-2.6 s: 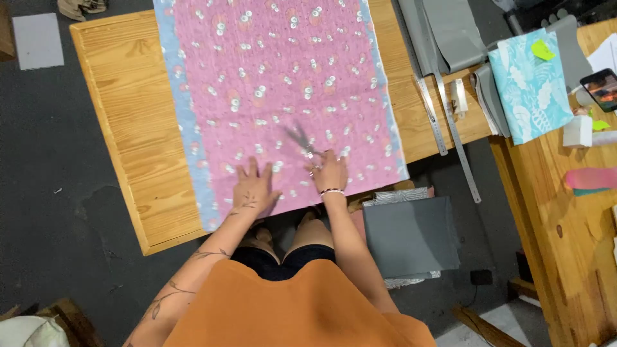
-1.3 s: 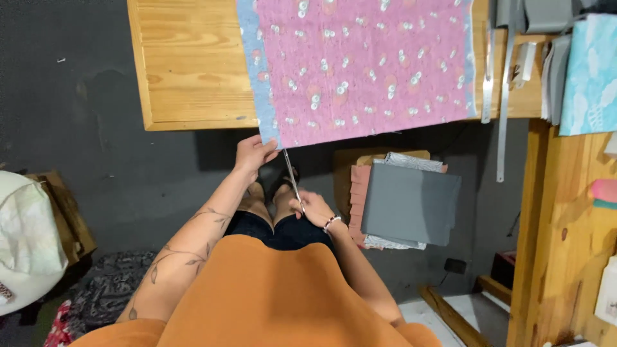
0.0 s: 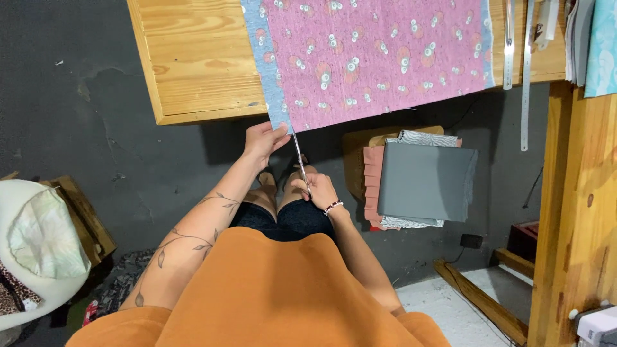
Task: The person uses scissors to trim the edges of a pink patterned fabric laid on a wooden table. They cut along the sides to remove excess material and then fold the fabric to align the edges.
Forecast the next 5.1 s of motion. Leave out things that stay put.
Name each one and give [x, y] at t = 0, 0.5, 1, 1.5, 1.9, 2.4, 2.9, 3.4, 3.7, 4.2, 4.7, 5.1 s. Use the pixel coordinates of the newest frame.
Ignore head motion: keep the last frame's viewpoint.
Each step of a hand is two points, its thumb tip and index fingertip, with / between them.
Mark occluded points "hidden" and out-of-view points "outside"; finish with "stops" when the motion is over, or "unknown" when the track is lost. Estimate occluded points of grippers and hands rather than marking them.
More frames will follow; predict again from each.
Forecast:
metal scissors: [303, 168] [301, 166] [295, 158] [287, 150] [286, 144] [283, 140] [284, 135] [279, 126] [281, 125] [277, 113] stops
pink patterned fabric with blue backing: [371, 56] [371, 54] [364, 53] [360, 45] [359, 44] [359, 47] [360, 37] [359, 28] [362, 25] [361, 25] [362, 21] [362, 19]
left hand: [287, 126]/[281, 124] [286, 127]/[281, 125] [282, 129]/[276, 126] [279, 135]/[274, 131] [276, 136]/[271, 132] [275, 136]/[272, 133] [271, 116]/[268, 117] [267, 87]/[261, 90] [265, 94]/[260, 95] [266, 98]/[260, 100] [266, 96]/[262, 98] [263, 95]/[257, 95]
right hand: [288, 179]/[307, 194] [285, 173]/[303, 189] [280, 166]/[299, 183] [273, 159]/[292, 178] [271, 152]/[290, 172] [269, 149]/[288, 169] [267, 148]/[290, 165] [265, 135]/[284, 158] [266, 136]/[288, 156] [265, 127]/[284, 148] stops

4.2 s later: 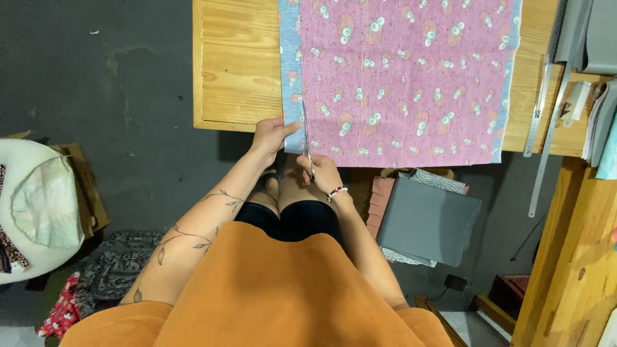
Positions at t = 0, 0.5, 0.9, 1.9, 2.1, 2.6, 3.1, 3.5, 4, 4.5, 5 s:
metal scissors: [308, 145] [306, 146] [306, 146] [304, 130] [304, 130] [306, 123] [307, 127] [305, 114] [306, 102] [305, 106] [304, 93]
pink patterned fabric with blue backing: [401, 79] [403, 76] [404, 74] [406, 66] [405, 67] [406, 63] [407, 62] [407, 55] [407, 50] [406, 44] [405, 32]
blue fabric strip: [291, 82] [290, 77] [290, 77] [289, 67] [289, 69] [289, 66] [289, 63] [289, 58] [288, 56] [286, 47] [283, 32]
left hand: [297, 126]/[291, 125] [299, 125]/[293, 124] [296, 123]/[289, 120] [296, 125]/[292, 123] [292, 126]/[289, 124] [297, 130]/[294, 127] [292, 85]/[279, 92] [291, 92]/[288, 98] [289, 96]/[287, 102] [285, 62]/[282, 71] [288, 65]/[285, 72]
right hand: [294, 155]/[307, 178] [291, 156]/[309, 177] [292, 156]/[306, 178] [293, 134]/[300, 160] [291, 138]/[303, 161] [294, 128]/[304, 153] [292, 134]/[305, 158] [292, 117]/[304, 142] [293, 104]/[304, 132] [292, 113]/[306, 136] [288, 98]/[305, 123]

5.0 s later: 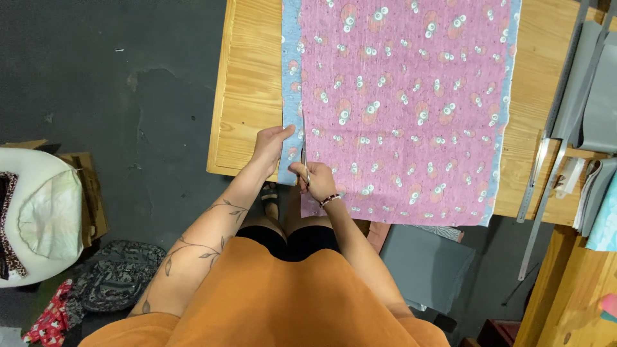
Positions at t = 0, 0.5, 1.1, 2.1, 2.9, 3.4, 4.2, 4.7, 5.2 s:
metal scissors: [305, 156] [305, 145] [305, 135] [305, 123] [305, 114] [305, 103] [303, 84] [301, 85] [299, 73]
pink patterned fabric with blue backing: [403, 108] [403, 103] [404, 97] [404, 97] [404, 89] [405, 90] [405, 89] [403, 92] [404, 96]
blue fabric strip: [291, 96] [292, 94] [292, 89] [291, 92] [290, 83] [289, 81] [289, 79] [288, 83] [288, 85]
left hand: [293, 126]/[290, 130] [292, 130]/[291, 135] [295, 109]/[294, 117] [292, 117]/[293, 123] [293, 90]/[293, 100] [291, 95]/[293, 102] [288, 96]/[291, 101] [288, 101]/[290, 103] [287, 105]/[289, 103]
right hand: [289, 160]/[303, 184] [291, 149]/[301, 172] [290, 141]/[301, 165] [290, 128]/[304, 151] [289, 120]/[302, 144] [289, 109]/[304, 132] [289, 86]/[297, 117] [284, 91]/[299, 117] [282, 79]/[297, 107]

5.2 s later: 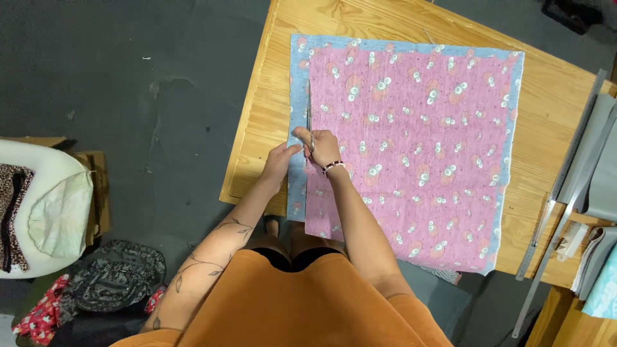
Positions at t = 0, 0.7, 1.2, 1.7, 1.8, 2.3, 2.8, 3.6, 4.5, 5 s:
metal scissors: [309, 123] [310, 114] [311, 108] [311, 99] [310, 99] [313, 83] [344, 96] [354, 155] [452, 166] [523, 138]
pink patterned fabric with blue backing: [409, 152] [409, 150] [408, 152] [409, 151] [410, 151] [412, 149] [412, 151] [385, 153] [443, 162] [426, 150]
blue fabric strip: [299, 125] [299, 128] [300, 131] [300, 132] [300, 133] [299, 133] [283, 127] [289, 169] [415, 173] [478, 143]
left hand: [297, 145]/[299, 142] [299, 149]/[299, 145] [300, 153]/[301, 151] [303, 151]/[303, 158] [303, 150]/[304, 156] [303, 151]/[303, 157] [292, 140]/[293, 144] [299, 181]/[303, 184] [433, 166]/[423, 144] [380, 234]/[396, 208]
right hand: [292, 128]/[305, 154] [292, 119]/[305, 145] [293, 115]/[305, 139] [295, 103]/[305, 131] [293, 105]/[306, 131] [296, 87]/[305, 118] [317, 103]/[327, 121] [341, 177]/[368, 162] [408, 195]/[421, 178] [482, 151]/[498, 162]

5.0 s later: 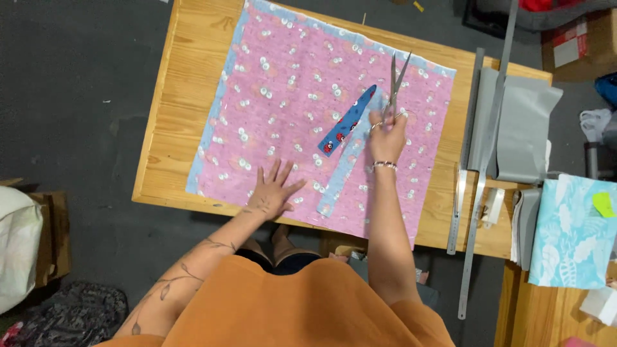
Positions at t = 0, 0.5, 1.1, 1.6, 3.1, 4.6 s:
metal scissors: [393, 96] [325, 158] [233, 208] [225, 261] [209, 236] [214, 216]
pink patterned fabric with blue backing: [323, 123] [314, 130] [309, 137] [309, 162] [306, 162] [304, 151]
blue fabric strip: [366, 111] [380, 130] stops
left hand: [293, 210]/[306, 183] [254, 209]/[259, 197] [211, 219]/[213, 221] [208, 219]/[209, 215] [210, 220]/[212, 215] [209, 199]/[212, 202]
right hand: [363, 113]/[382, 123] [312, 173]/[332, 176] [227, 232]/[242, 228] [212, 279]/[221, 291] [192, 237]/[204, 261] [200, 216]/[208, 237]

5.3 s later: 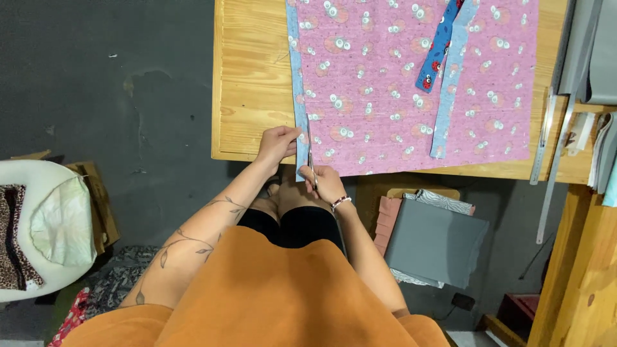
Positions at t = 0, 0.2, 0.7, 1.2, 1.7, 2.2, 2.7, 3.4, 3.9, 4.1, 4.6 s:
metal scissors: [311, 160] [311, 154] [311, 149] [311, 135] [310, 135] [309, 125] [309, 117] [307, 103] [306, 102] [308, 98] [309, 90]
pink patterned fabric with blue backing: [416, 81] [415, 78] [416, 71] [416, 67] [415, 65] [415, 63] [414, 58] [415, 57] [416, 51] stops
left hand: [301, 128]/[299, 133] [301, 131]/[299, 136] [300, 132]/[298, 138] [302, 134]/[300, 141] [298, 90]/[296, 99] [297, 98]/[297, 103] [297, 103]/[297, 107] [294, 87]/[294, 91] [293, 84]/[293, 89] [294, 83]/[294, 89] [296, 85]/[298, 92]
right hand: [299, 165]/[308, 188] [298, 158]/[307, 181] [298, 160]/[309, 182] [297, 137]/[308, 164] [295, 145]/[311, 166] [296, 131]/[310, 157] [292, 123]/[307, 147] [291, 109]/[305, 134] [294, 110]/[307, 136] [298, 103]/[309, 129] [293, 91]/[307, 114]

